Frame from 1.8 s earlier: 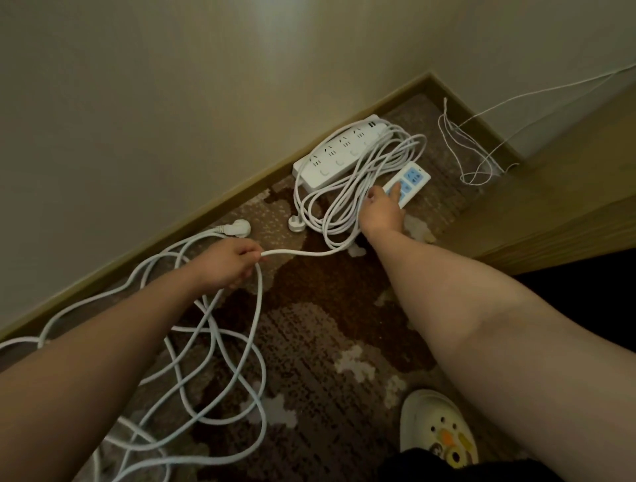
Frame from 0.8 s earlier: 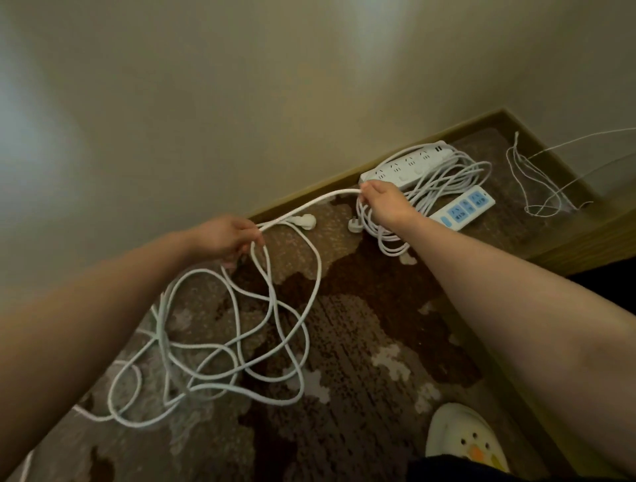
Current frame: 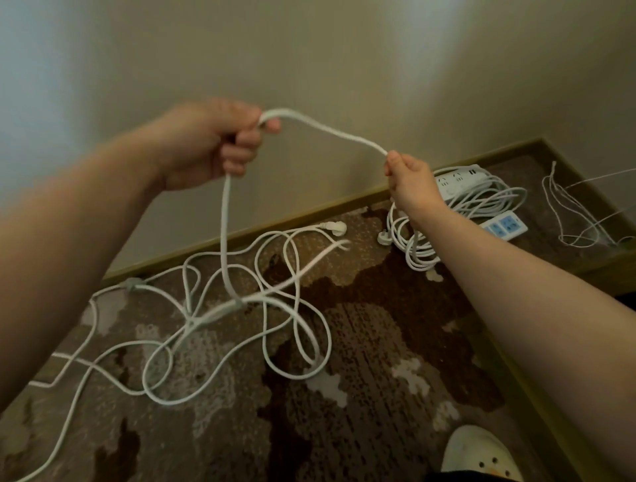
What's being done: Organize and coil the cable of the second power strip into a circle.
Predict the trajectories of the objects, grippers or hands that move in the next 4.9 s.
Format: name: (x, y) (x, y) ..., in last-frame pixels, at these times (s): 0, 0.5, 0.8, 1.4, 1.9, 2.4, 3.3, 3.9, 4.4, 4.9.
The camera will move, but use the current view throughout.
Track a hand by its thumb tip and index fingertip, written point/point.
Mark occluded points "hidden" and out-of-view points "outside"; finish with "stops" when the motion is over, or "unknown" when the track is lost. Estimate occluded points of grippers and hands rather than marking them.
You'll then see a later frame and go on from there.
long white power cable: (243, 298) (299, 280) (305, 296) (304, 286) (261, 280) (250, 278) (325, 266) (289, 257) (293, 260) (376, 184)
left hand: (261, 116)/(278, 128) (318, 210)/(328, 219) (370, 223)/(373, 237) (359, 250)/(353, 268) (266, 241)/(253, 256) (261, 242)/(249, 259) (381, 182)/(371, 205) (304, 155)/(303, 175) (246, 179)/(259, 192) (370, 196)/(374, 207)
right hand: (391, 152)/(385, 174) (396, 176)/(385, 186) (391, 175)/(370, 191) (400, 170)/(392, 184) (407, 159)/(399, 178) (386, 156)/(384, 179) (376, 169)/(374, 190) (361, 181)/(372, 202) (412, 155)/(410, 183) (404, 163)/(391, 186)

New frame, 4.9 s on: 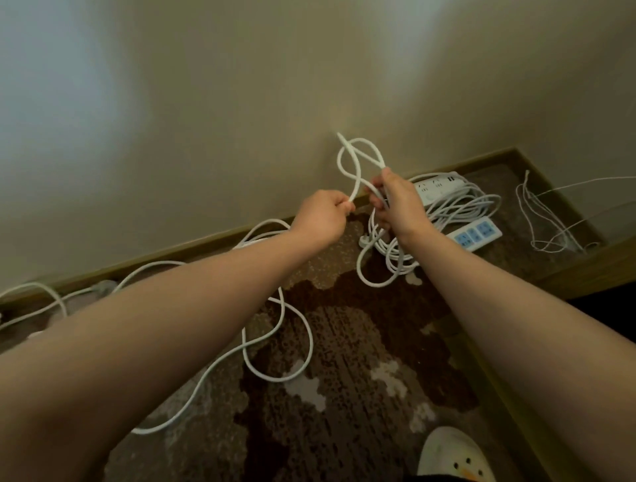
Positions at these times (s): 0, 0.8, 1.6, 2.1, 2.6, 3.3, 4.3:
long white power cable: (356, 189) (371, 211) (344, 237) (321, 229) (315, 232) (384, 226) (341, 196)
left hand: (349, 200)/(354, 212) (354, 230)/(358, 240) (303, 250)/(308, 264) (264, 231)/(266, 234) (233, 240)/(242, 240) (373, 210)/(365, 227) (316, 186)/(303, 197)
right hand: (382, 169)/(370, 190) (379, 173)/(384, 181) (397, 156)/(396, 172) (408, 152)/(404, 168) (414, 162)/(417, 174) (359, 186)/(357, 202) (350, 197)/(368, 213)

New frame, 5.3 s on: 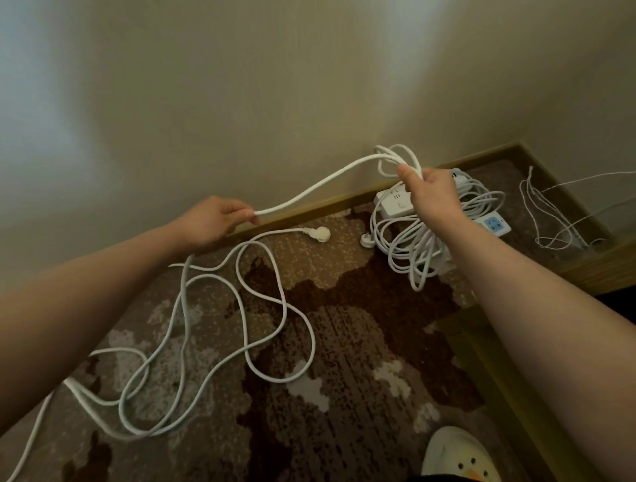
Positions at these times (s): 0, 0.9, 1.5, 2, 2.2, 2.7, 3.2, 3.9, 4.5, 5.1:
long white power cable: (328, 181) (369, 217) (385, 225) (392, 233) (398, 231) (398, 229) (409, 239) (395, 236) (378, 209) (373, 208)
left hand: (252, 208)/(257, 223) (358, 230)/(363, 250) (339, 237)/(342, 259) (328, 261)/(333, 269) (308, 246)/(319, 250) (255, 261)/(267, 265) (340, 311)/(334, 317) (376, 223)/(364, 232) (349, 187)/(323, 168) (342, 187)/(331, 192)
right hand: (400, 161)/(405, 188) (371, 177)/(363, 195) (399, 179)/(390, 178) (403, 175)/(394, 172) (412, 174)/(403, 173) (425, 172)/(419, 172) (397, 176)/(392, 176) (366, 205)/(365, 214) (358, 192)/(362, 210) (348, 223)/(354, 203)

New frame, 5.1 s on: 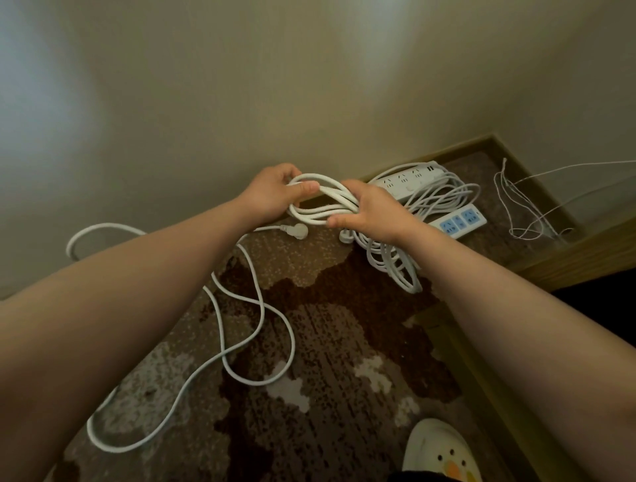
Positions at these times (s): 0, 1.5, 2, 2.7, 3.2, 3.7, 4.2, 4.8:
long white power cable: (348, 204) (371, 198) (381, 198) (402, 204) (383, 211) (381, 209) (395, 220) (383, 220)
left hand: (316, 182)/(305, 188) (310, 174)/(310, 183) (279, 196)/(281, 212) (312, 192)/(321, 199) (365, 228)/(369, 225) (376, 253)/(374, 245) (324, 262)/(310, 268) (313, 272)/(301, 279)
right hand: (323, 220)/(329, 199) (351, 194)/(357, 208) (361, 186)/(370, 208) (398, 166)/(396, 198) (359, 183)/(375, 196) (364, 173)/(367, 192) (393, 178)/(392, 183) (368, 173)/(370, 181)

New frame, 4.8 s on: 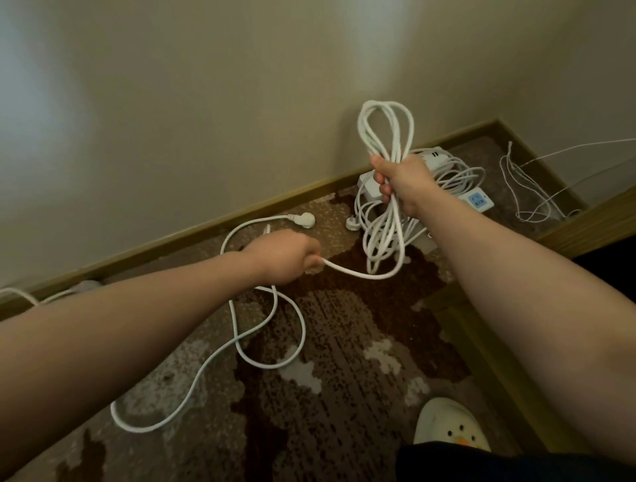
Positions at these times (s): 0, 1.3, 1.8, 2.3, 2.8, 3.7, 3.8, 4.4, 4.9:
long white power cable: (390, 204) (370, 213) (370, 216) (350, 208) (374, 210) (397, 201) (391, 201) (381, 201) (377, 198)
left hand: (321, 257)/(310, 264) (352, 195)/(349, 211) (337, 183)/(319, 188) (321, 169)/(302, 166) (280, 193)/(276, 210) (296, 224)/(287, 235) (319, 253)/(299, 261) (347, 201)/(347, 228) (363, 211)/(362, 231)
right hand: (373, 158)/(375, 167) (342, 193)/(345, 204) (340, 179)/(345, 201) (325, 205)/(338, 217) (352, 182)/(361, 204) (389, 155)/(393, 184) (380, 155)/(390, 187) (364, 166)/(367, 191) (348, 188)/(356, 194)

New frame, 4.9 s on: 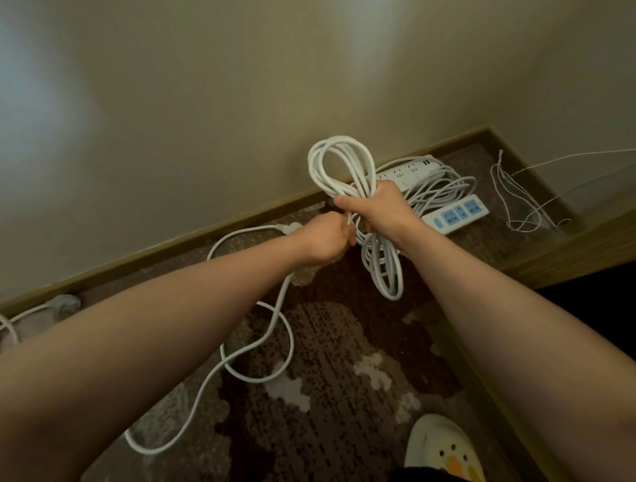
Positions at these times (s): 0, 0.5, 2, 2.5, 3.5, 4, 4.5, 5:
long white power cable: (366, 211) (380, 203) (389, 192) (405, 192) (345, 231) (348, 232) (349, 228) (355, 228)
left hand: (352, 224)/(351, 244) (339, 244)/(341, 268) (301, 317)/(289, 320) (235, 268)/(226, 275) (339, 233)/(322, 233) (332, 223)/(302, 231) (311, 212)/(299, 206) (299, 201)/(285, 193)
right hand: (336, 200)/(345, 206) (365, 167)/(371, 190) (377, 147)/(386, 157) (398, 153)/(408, 155) (314, 218)/(331, 228) (318, 201)/(325, 224) (342, 239)/(342, 235) (326, 221)/(334, 224)

